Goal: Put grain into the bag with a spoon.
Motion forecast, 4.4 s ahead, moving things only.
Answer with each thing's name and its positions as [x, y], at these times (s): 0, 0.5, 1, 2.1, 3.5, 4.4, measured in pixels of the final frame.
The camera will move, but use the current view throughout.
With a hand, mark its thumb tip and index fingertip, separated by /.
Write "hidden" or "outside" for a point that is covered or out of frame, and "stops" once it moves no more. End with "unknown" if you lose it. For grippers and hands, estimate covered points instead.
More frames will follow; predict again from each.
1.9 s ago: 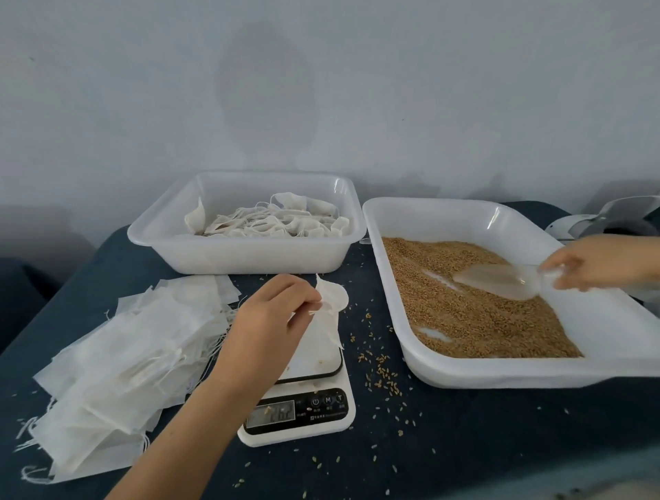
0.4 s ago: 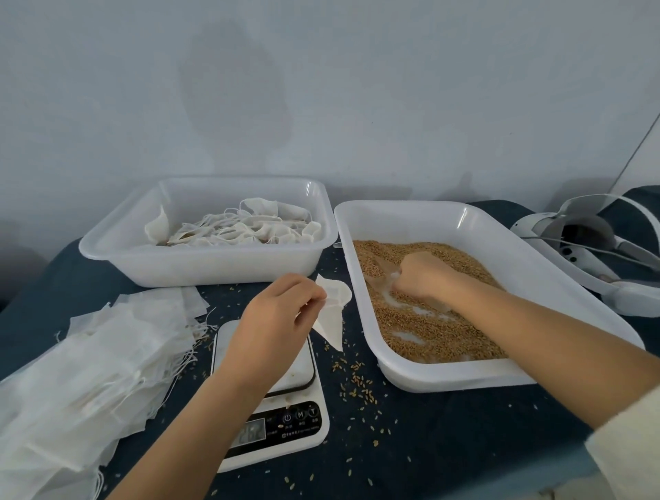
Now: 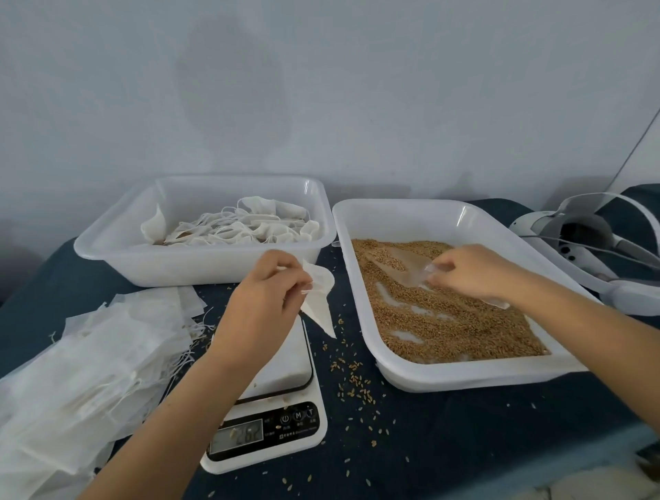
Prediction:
clear plastic scoop: [415, 270] [425, 286] [388, 249] [324, 301] [324, 286] [325, 286]
small white drawstring bag: [318, 297] [315, 292] [272, 299] [233, 344] [243, 360] [255, 362]
left hand: [304, 287]/[308, 285] [300, 287]/[303, 288] [261, 289]/[258, 293] [229, 322]/[236, 322] [260, 318]/[260, 316] [264, 320]/[265, 318]
right hand: [424, 274]/[430, 280] [444, 293]/[436, 287] [420, 265]/[405, 237] [365, 300]/[337, 281] [351, 268]/[326, 260] [351, 267]/[327, 257]

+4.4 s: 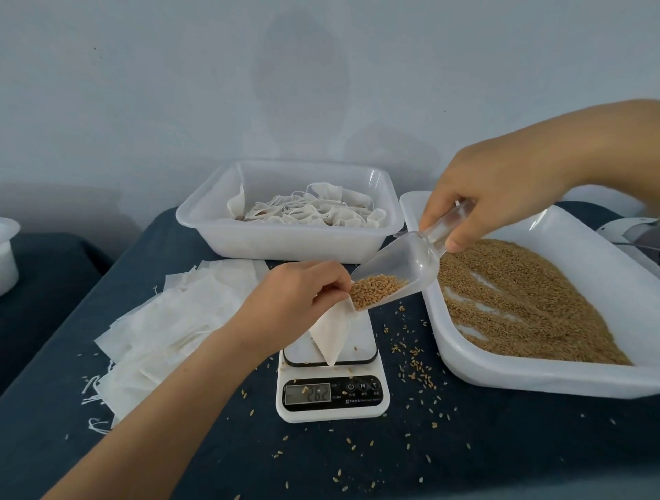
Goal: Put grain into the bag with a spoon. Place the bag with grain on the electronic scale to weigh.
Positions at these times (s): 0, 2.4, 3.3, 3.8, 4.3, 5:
clear plastic scoop: [406, 266] [401, 235] [386, 298] [392, 284] [489, 250] [482, 293]
small white drawstring bag: [333, 329] [336, 327] [325, 306] [328, 278] [326, 301] [331, 322]
left hand: [343, 292]/[344, 291] [330, 290]/[330, 296] [329, 264]/[329, 268] [328, 248]/[330, 252] [331, 281]/[334, 281] [304, 316]/[335, 306]
right hand: [437, 250]/[410, 240] [440, 227]/[426, 209] [386, 354]/[395, 303] [389, 331]/[398, 291] [493, 266]/[495, 235] [492, 317]/[488, 284]

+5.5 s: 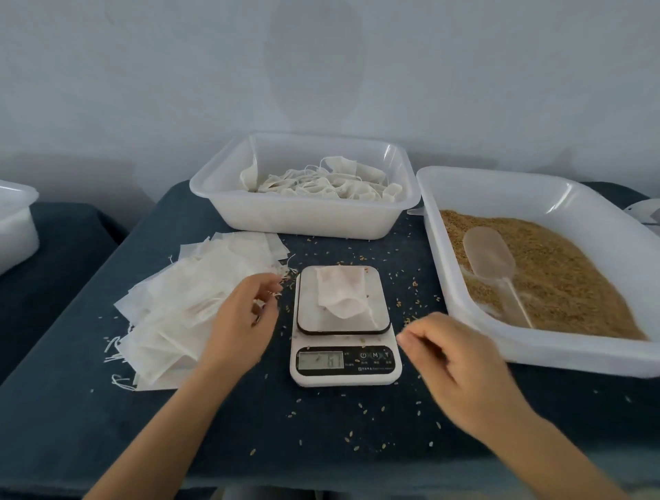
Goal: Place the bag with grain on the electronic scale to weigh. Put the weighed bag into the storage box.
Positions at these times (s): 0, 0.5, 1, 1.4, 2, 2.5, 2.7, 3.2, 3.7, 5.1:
small white drawstring bag: [341, 290] [341, 290] [341, 290] [341, 270] [347, 233] [358, 207] [356, 195] [329, 150] [280, 155] [276, 165]
left hand: [269, 299]/[284, 281] [272, 308]/[281, 306] [275, 310]/[285, 310] [276, 311]/[285, 312] [277, 313]/[287, 312] [278, 314]/[289, 312] [280, 317]/[291, 314] [281, 315]/[290, 312] [277, 313]/[284, 306] [187, 303]/[180, 280]
right hand: [396, 340]/[398, 356] [397, 306]/[399, 326] [344, 318]/[350, 271] [351, 252]/[343, 252] [362, 220]/[334, 202] [357, 182]/[354, 184] [358, 170]/[352, 172] [333, 130]/[334, 126] [284, 142]/[280, 142] [215, 272]/[216, 276]

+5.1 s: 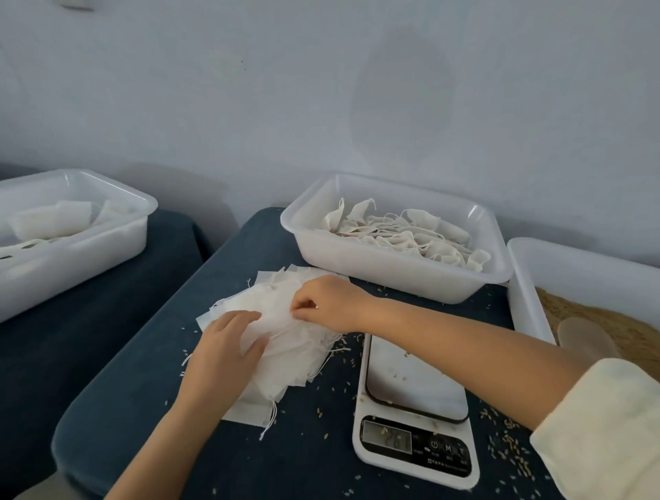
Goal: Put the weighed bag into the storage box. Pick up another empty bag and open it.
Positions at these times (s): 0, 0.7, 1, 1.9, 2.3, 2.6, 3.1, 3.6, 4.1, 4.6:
clear plastic scoop: [595, 350] [595, 350] [595, 350] [595, 350] [595, 350] [595, 350] [595, 350] [595, 350] [595, 350] [601, 372]
small white drawstring bag: [276, 318] [356, 331] [376, 337] [373, 355] [392, 367] [413, 400] [424, 396] [425, 412] [428, 418] [419, 409]
left hand: [262, 335]/[259, 310] [348, 326]/[355, 311] [364, 331]/[369, 327] [357, 344]/[359, 341] [388, 367]/[391, 329] [446, 385]/[476, 362] [422, 413]/[417, 408] [441, 398]/[418, 403] [431, 397]/[432, 371] [413, 387]/[422, 380]
right hand: [292, 310]/[291, 313] [375, 305]/[365, 303] [424, 358]/[409, 358] [410, 360]/[404, 338] [406, 378]/[410, 356] [411, 391]/[410, 364] [420, 380]/[419, 357] [428, 376]/[425, 385] [454, 382]/[451, 380] [617, 403]/[656, 424]

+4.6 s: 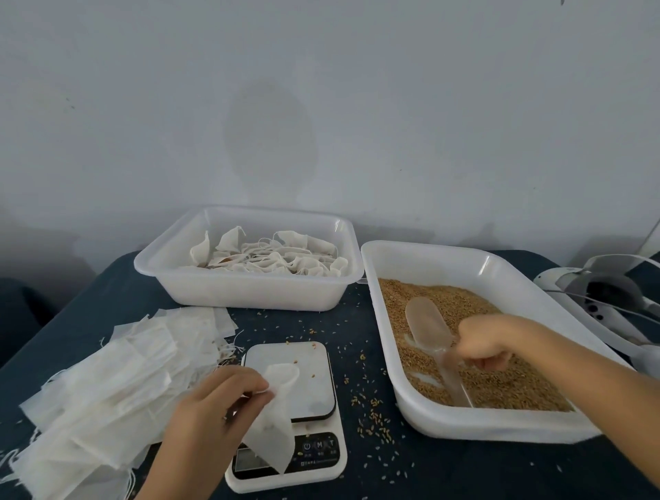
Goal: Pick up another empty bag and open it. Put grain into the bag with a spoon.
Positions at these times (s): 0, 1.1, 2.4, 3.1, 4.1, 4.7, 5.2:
clear plastic scoop: [434, 336] [462, 331] [440, 299] [442, 298] [344, 356] [346, 350] [352, 339]
small white drawstring bag: [272, 418] [309, 366] [316, 368] [310, 358] [245, 398] [255, 401] [266, 406]
left hand: [268, 398]/[269, 388] [304, 349]/[307, 345] [309, 355]/[313, 351] [303, 344]/[304, 340] [275, 368]/[278, 367] [292, 373]/[293, 372] [301, 369]/[302, 366]
right hand: [443, 357]/[468, 364] [471, 330]/[486, 338] [449, 302]/[457, 308] [461, 306]/[460, 298] [381, 357]/[361, 341] [375, 342]/[363, 332] [377, 329]/[367, 317]

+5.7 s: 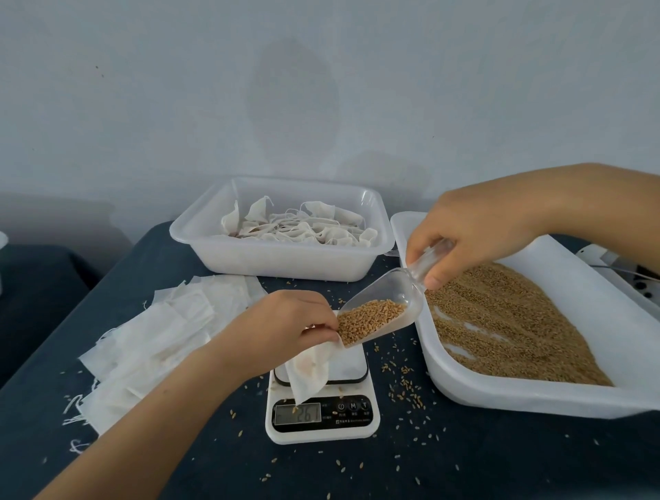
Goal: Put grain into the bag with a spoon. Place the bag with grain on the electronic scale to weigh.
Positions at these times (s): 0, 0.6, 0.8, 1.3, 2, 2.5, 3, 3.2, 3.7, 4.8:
clear plastic scoop: [392, 302] [391, 292] [389, 288] [382, 277] [456, 234] [503, 324] [499, 326] [497, 327] [488, 332] [488, 332]
small white drawstring bag: [309, 367] [314, 361] [313, 360] [316, 350] [310, 344] [308, 337] [323, 303] [319, 285] [322, 325] [329, 338]
left hand: [337, 334]/[336, 333] [339, 330]/[334, 332] [338, 327]/[332, 329] [333, 317]/[329, 318] [322, 324]/[299, 323] [307, 308]/[293, 320] [314, 280]/[324, 277] [298, 262]/[310, 250] [301, 324]/[314, 320] [253, 339]/[261, 344]
right hand: [418, 287]/[403, 274] [413, 280]/[397, 266] [411, 275]/[396, 261] [408, 261]/[392, 247] [499, 244]/[486, 229] [521, 346]/[528, 341] [340, 325]/[318, 242] [310, 279]/[310, 269] [331, 330]/[330, 327] [338, 364]/[344, 323]

